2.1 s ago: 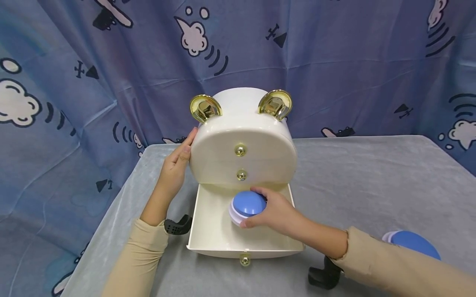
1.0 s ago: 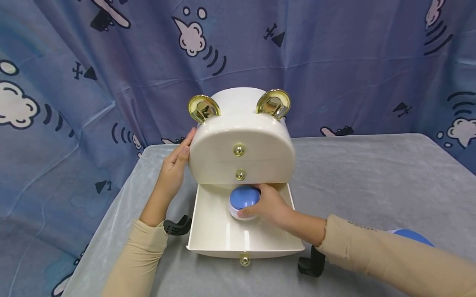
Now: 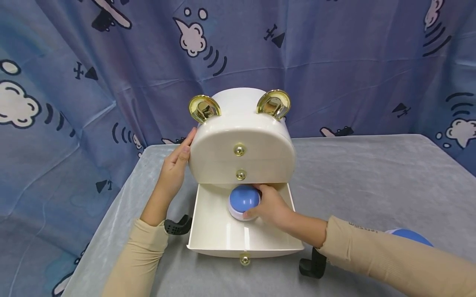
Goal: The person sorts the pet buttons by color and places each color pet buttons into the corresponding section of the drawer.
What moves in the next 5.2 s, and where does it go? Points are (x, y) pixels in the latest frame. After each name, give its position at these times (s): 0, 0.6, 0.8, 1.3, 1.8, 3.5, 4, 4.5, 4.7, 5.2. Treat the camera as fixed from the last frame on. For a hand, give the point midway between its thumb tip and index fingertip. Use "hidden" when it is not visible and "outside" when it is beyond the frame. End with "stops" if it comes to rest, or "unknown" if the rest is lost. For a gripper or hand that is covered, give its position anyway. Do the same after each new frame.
blue pet button: (408, 237) (408, 237) (408, 237) (408, 237) (408, 237) hidden (409, 253) (403, 250) (386, 244) (344, 222)
right hand: (255, 198) (270, 199) (282, 193) (324, 195) (377, 197) unknown

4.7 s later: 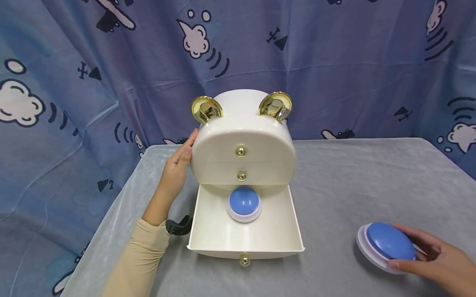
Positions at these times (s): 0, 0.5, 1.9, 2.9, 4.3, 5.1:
blue pet button: (387, 247) (344, 224) (270, 217) (262, 229) stops
right hand: (396, 238) (352, 216) (275, 215) (266, 228) (266, 278) (251, 275)

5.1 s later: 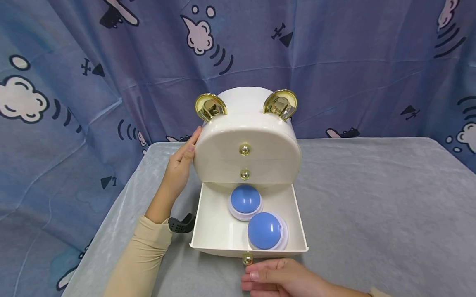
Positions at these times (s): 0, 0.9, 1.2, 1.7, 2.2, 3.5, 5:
white drawer with gold knob: (248, 224) (248, 220) (247, 217) (247, 210) (247, 203) (247, 192) hidden
right hand: (254, 275) (252, 254) (251, 249) (252, 235) (252, 221) (251, 199) unknown

